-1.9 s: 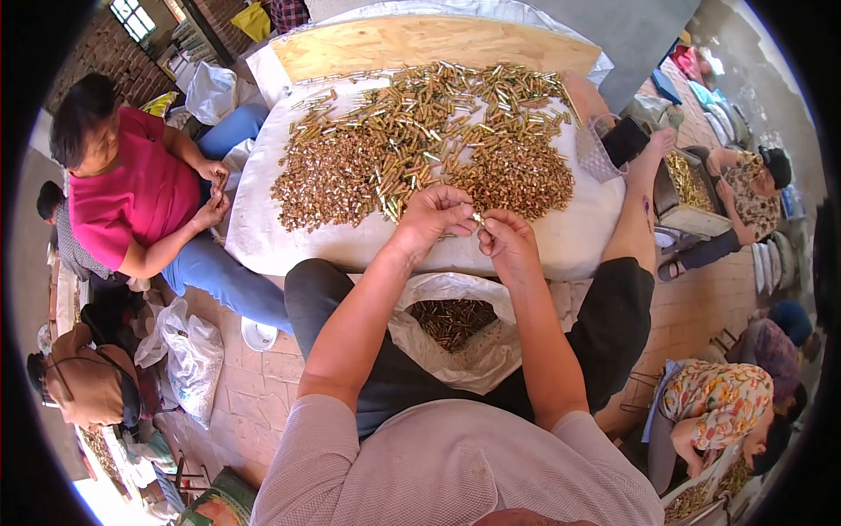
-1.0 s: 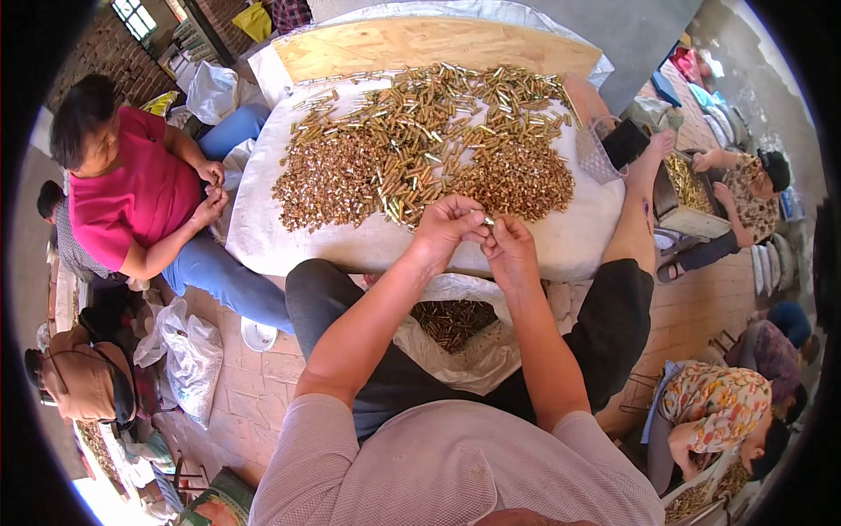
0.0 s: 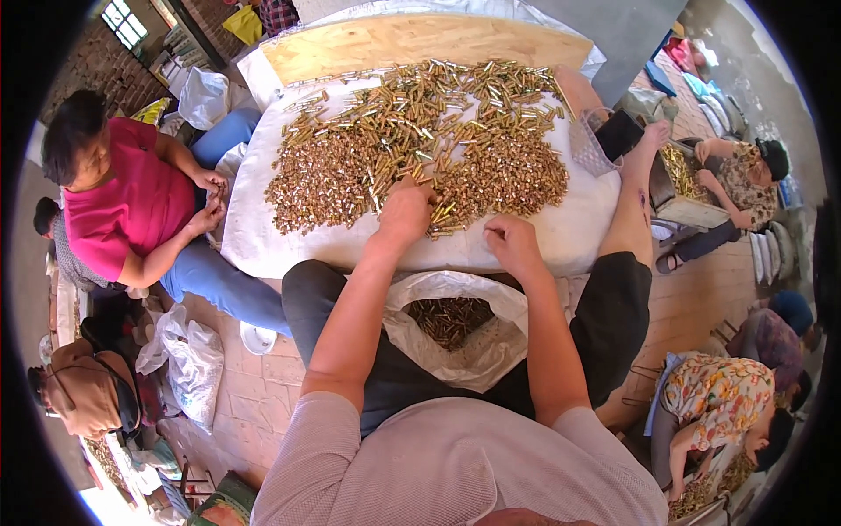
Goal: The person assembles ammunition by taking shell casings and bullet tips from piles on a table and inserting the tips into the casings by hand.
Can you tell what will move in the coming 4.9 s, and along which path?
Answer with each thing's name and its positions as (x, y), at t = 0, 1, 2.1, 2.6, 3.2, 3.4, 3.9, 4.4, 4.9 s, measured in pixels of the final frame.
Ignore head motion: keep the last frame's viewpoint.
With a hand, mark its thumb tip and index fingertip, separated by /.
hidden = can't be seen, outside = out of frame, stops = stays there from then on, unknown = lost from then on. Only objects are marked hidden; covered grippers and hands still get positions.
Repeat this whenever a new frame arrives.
brass shell casing: hidden (464, 212) (478, 225) (483, 222) hidden hidden hidden hidden hidden
brass shell casing: hidden hidden hidden hidden hidden hidden (439, 185) (466, 210) (470, 214)
left hand: (427, 206)/(430, 199) (457, 214)/(461, 208) (472, 225)/(472, 222) (477, 222)/(477, 222) (418, 202)/(423, 193) (425, 200)/(423, 194) (443, 189)/(442, 182) (455, 199)/(455, 194) (461, 205)/(460, 201)
right hand: (487, 234)/(488, 230) (487, 215)/(486, 212) (488, 220)/(484, 220) (489, 218)/(486, 219) (482, 246)/(481, 244) (491, 227)/(491, 222) (488, 217)/(485, 213) (480, 212)/(476, 208) (482, 212)/(479, 209)

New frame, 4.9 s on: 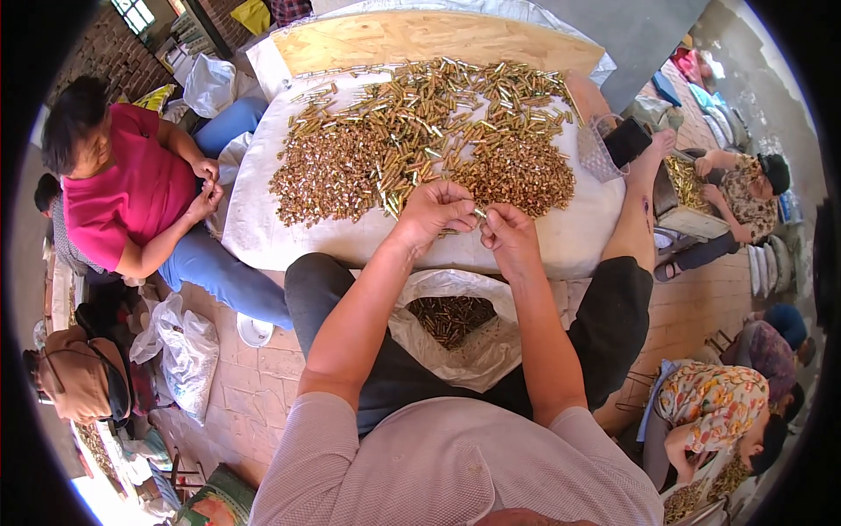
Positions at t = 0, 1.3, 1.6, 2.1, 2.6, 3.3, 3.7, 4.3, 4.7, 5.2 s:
brass shell casing: hidden hidden hidden (458, 212) (473, 218) (479, 222) (484, 224) (481, 220) hidden hidden
left hand: (471, 203)/(469, 199) (423, 224)/(420, 217) (435, 215)/(434, 209) (455, 213)/(455, 211) (466, 216)/(467, 214) (472, 220)/(473, 217) (475, 222)/(478, 220) (474, 219)/(474, 215) (398, 193)/(400, 186) (433, 186)/(432, 185)
right hand: (491, 212)/(487, 208) (489, 236)/(486, 231) (491, 223)/(487, 214) (482, 216)/(481, 216) (485, 213)/(482, 213) (486, 219)/(483, 219) (492, 219)/(486, 219) (492, 219)/(489, 218) (472, 268)/(471, 266) (476, 233)/(478, 224)

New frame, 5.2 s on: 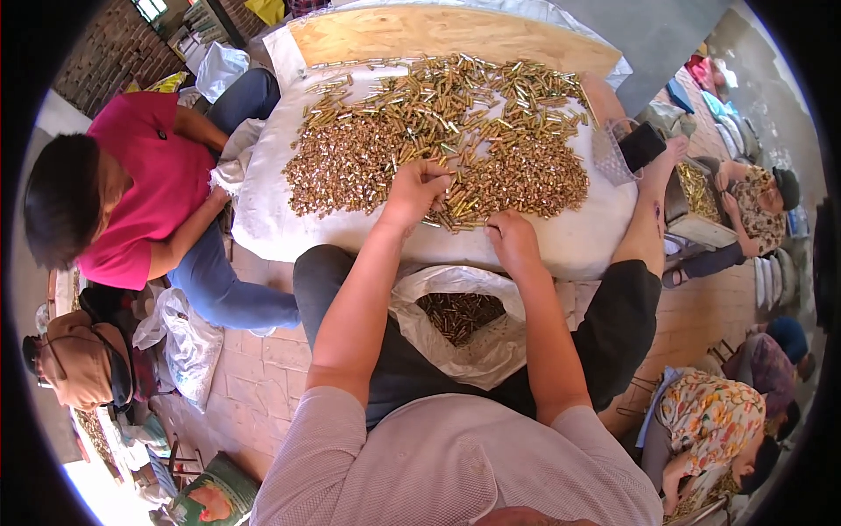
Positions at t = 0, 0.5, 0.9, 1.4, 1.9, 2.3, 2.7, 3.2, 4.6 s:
brass shell casing: (451, 175) (477, 208) (487, 213) (489, 217) (487, 227) hidden hidden hidden hidden
brass shell casing: hidden hidden hidden hidden hidden hidden hidden (467, 208) (496, 219)
left hand: (447, 181)/(446, 180) (468, 195)/(468, 195) (478, 202)/(478, 202) (482, 206)/(480, 205) (476, 208)/(474, 202) (410, 201)/(412, 200) (416, 202)/(415, 190) (458, 198)/(460, 195) (487, 211)/(490, 209)
right hand: (488, 231)/(491, 221) (500, 217)/(497, 212) (500, 219)/(500, 212) (499, 220)/(498, 217) (508, 226)/(506, 225) (489, 235)/(489, 230) (493, 222)/(494, 217) (485, 219)/(484, 214) (506, 218)/(505, 218)

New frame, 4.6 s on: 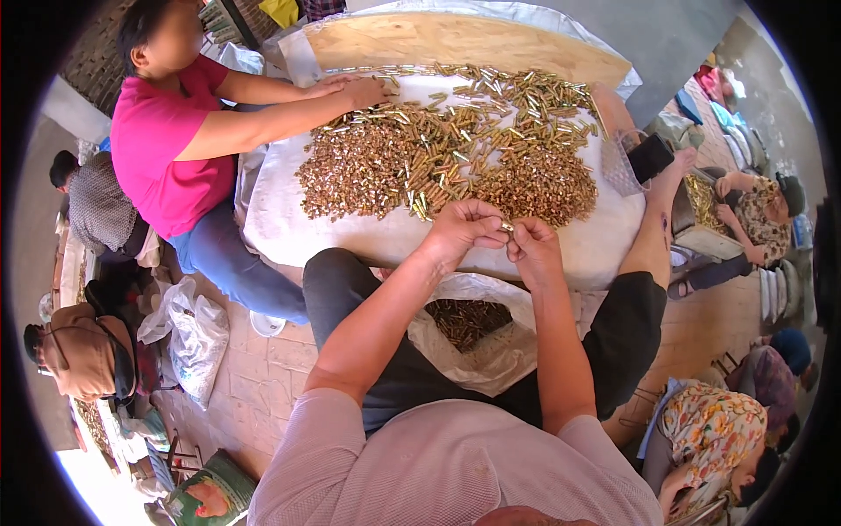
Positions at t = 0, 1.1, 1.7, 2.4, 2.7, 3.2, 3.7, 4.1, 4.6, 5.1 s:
brass shell casing: hidden hidden (491, 216) (499, 227) (505, 231) (471, 281) hidden hidden hidden hidden
brass shell casing: hidden hidden hidden hidden hidden hidden hidden (449, 184) (484, 214) (491, 220)
left hand: (498, 220)/(501, 217) (433, 197)/(428, 193) (485, 217)/(491, 215) (491, 225)/(495, 223) (501, 226)/(502, 227) (420, 199)/(416, 189) (410, 197)/(408, 192) (444, 186)/(449, 179) (477, 205)/(477, 204) (483, 212)/(482, 209)
right hand: (516, 226)/(515, 227) (513, 228)/(513, 224) (510, 218)/(507, 216) (511, 226)/(508, 225) (511, 228)/(510, 225) (485, 277)/(483, 273) (506, 230)/(503, 221) (503, 226)/(503, 222) (505, 218)/(500, 214) (508, 220)/(505, 217)

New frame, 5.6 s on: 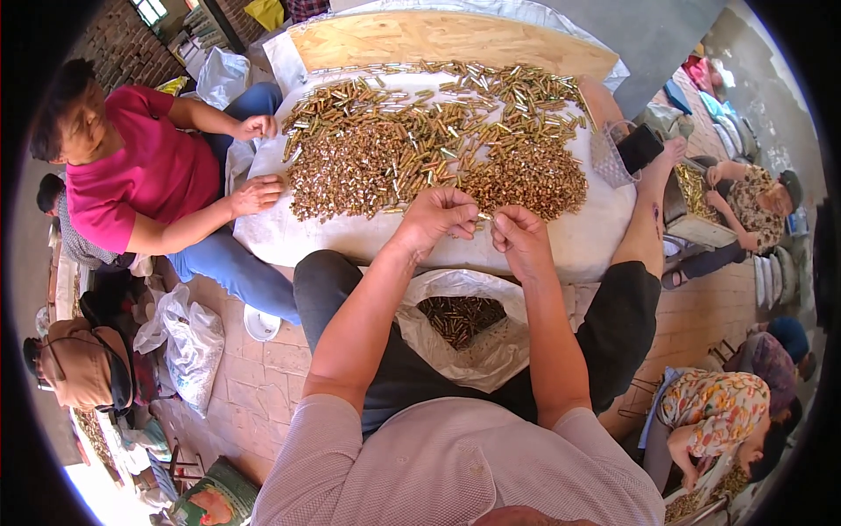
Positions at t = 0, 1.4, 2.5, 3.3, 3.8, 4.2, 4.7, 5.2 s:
brass shell casing: hidden hidden (431, 197) (474, 214) (479, 219) (488, 218) (493, 215) (479, 230)
left hand: (477, 209)/(475, 206) (485, 214)/(485, 217) (427, 203)/(429, 197) (467, 205)/(466, 199) (471, 210)/(468, 205) (478, 211)/(477, 207) (481, 208)/(481, 205) (452, 203)/(448, 202)

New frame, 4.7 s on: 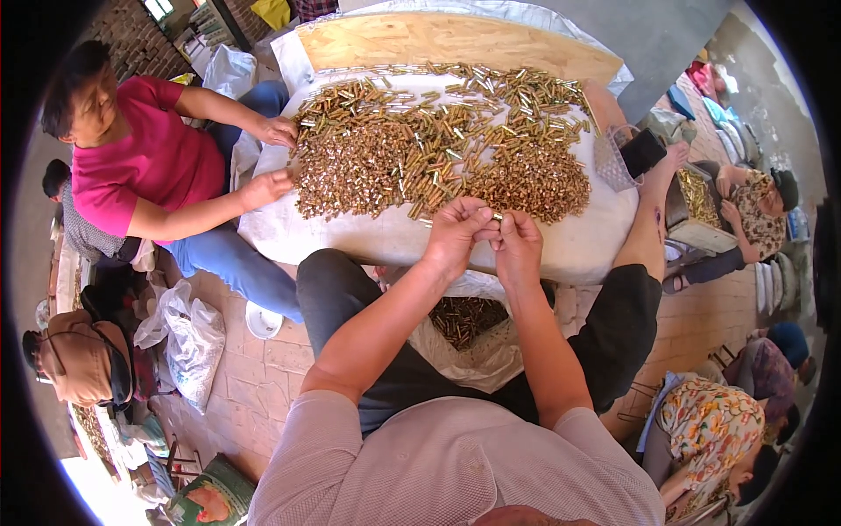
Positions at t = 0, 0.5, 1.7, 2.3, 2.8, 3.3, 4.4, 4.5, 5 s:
brass shell casing: (497, 217) (482, 231) hidden hidden hidden hidden hidden hidden hidden
brass shell casing: hidden hidden (449, 211) (461, 217) (474, 221) (478, 223) (491, 230) (493, 226) (497, 227)
left hand: (486, 210)/(485, 207) (457, 204)/(453, 203) (441, 218)/(442, 211) (453, 220)/(454, 215) (465, 225)/(467, 222) (469, 226)/(472, 224) (482, 230)/(484, 227) (482, 229)/(485, 227) (487, 228)/(491, 225)
right hand: (505, 217)/(503, 213) (506, 228)/(503, 226) (508, 220)/(506, 214) (493, 221)/(492, 216) (488, 223)/(486, 218) (491, 223)/(489, 221) (503, 225)/(501, 228) (504, 225)/(501, 229) (506, 226)/(504, 221)

